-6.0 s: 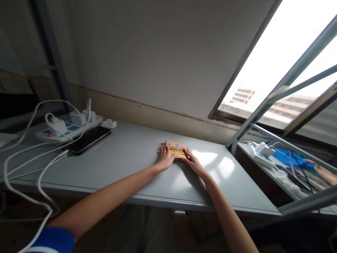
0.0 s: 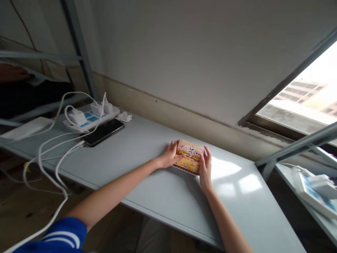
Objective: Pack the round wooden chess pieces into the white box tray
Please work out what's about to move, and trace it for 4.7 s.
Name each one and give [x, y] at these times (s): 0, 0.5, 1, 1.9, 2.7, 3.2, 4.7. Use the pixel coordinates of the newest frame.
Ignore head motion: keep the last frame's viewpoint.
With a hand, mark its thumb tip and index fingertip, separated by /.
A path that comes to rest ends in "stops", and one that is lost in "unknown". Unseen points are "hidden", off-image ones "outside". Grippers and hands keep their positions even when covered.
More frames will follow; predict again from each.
printed chess box lid: [189, 157] [167, 126] [139, 129] stops
round wooden chess piece: hidden [195, 153] [195, 153] [196, 151] [227, 159] stops
round wooden chess piece: hidden [195, 159] [195, 159] [195, 159] [195, 159] [203, 157] hidden
round wooden chess piece: hidden [195, 164] [195, 164] [195, 164] [195, 164] [195, 164] [208, 161]
left hand: [186, 155]/[180, 140] [171, 146]/[184, 139] [172, 139]/[172, 138] [178, 144]/[178, 146] stops

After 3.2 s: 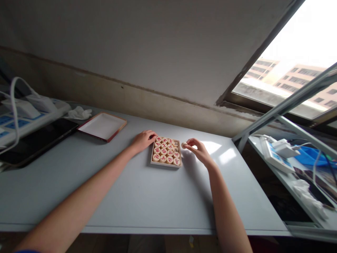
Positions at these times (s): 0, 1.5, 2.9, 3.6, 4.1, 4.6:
round wooden chess piece: [184, 145] hidden hidden [216, 150] stops
round wooden chess piece: [177, 155] [190, 148] hidden [214, 154] stops
round wooden chess piece: hidden hidden [170, 143] [177, 146] [201, 144] [207, 142]
right hand: [185, 146]/[187, 145] [186, 152]/[187, 150] [191, 146]/[188, 136] [175, 147]/[170, 143] [199, 143]/[195, 142] [175, 149]/[172, 144]

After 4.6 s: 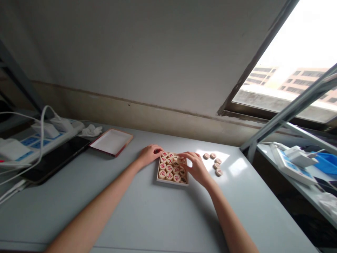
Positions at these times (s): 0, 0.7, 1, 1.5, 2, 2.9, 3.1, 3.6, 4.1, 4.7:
round wooden chess piece: [181, 160] [217, 161] stops
round wooden chess piece: [176, 169] [177, 168] [178, 167] [218, 165] stops
round wooden chess piece: [177, 178] [177, 178] [177, 178] [177, 178] [187, 167] [213, 170] [218, 171] stops
round wooden chess piece: hidden hidden hidden hidden hidden [172, 156] [175, 155] [186, 153] [207, 159] [207, 159]
round wooden chess piece: hidden hidden hidden hidden hidden hidden hidden [172, 167] [172, 163] [190, 157]
right hand: [181, 162]/[178, 156] [177, 172]/[170, 169] [179, 170]/[177, 167] [197, 164]/[193, 162] [187, 170]/[183, 167] [210, 160]/[202, 150] [188, 158]/[182, 149] [186, 155]/[184, 150] [178, 167]/[171, 162] [190, 158]/[187, 156]

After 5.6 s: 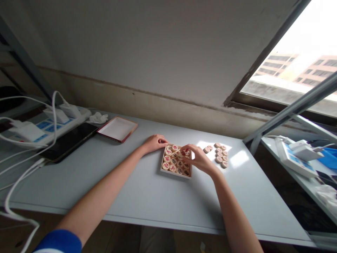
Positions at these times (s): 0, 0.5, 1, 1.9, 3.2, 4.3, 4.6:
round wooden chess piece: [184, 153] [205, 152] hidden hidden hidden hidden hidden
round wooden chess piece: [173, 167] [173, 167] [189, 152] hidden hidden hidden hidden
right hand: [183, 157]/[180, 151] [194, 155]/[190, 153] [188, 157]/[183, 153] [210, 148]/[204, 139] [204, 144]/[200, 143] [204, 148]/[201, 147] [173, 160]/[168, 155]

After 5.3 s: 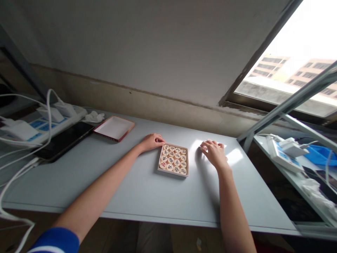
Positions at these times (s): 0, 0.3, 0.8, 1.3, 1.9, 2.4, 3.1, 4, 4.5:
round wooden chess piece: [163, 164] [163, 164] [164, 164] [173, 159] hidden hidden hidden hidden hidden
round wooden chess piece: hidden hidden hidden hidden [184, 151] [184, 151] [185, 152] [195, 147] hidden
right hand: [203, 147]/[200, 148] [178, 158]/[173, 153] [168, 166]/[164, 166] [176, 164]/[171, 160] [197, 147]/[195, 140] [205, 147]/[198, 141] [184, 154]/[185, 153] [195, 145]/[192, 145] [184, 153]/[183, 147]

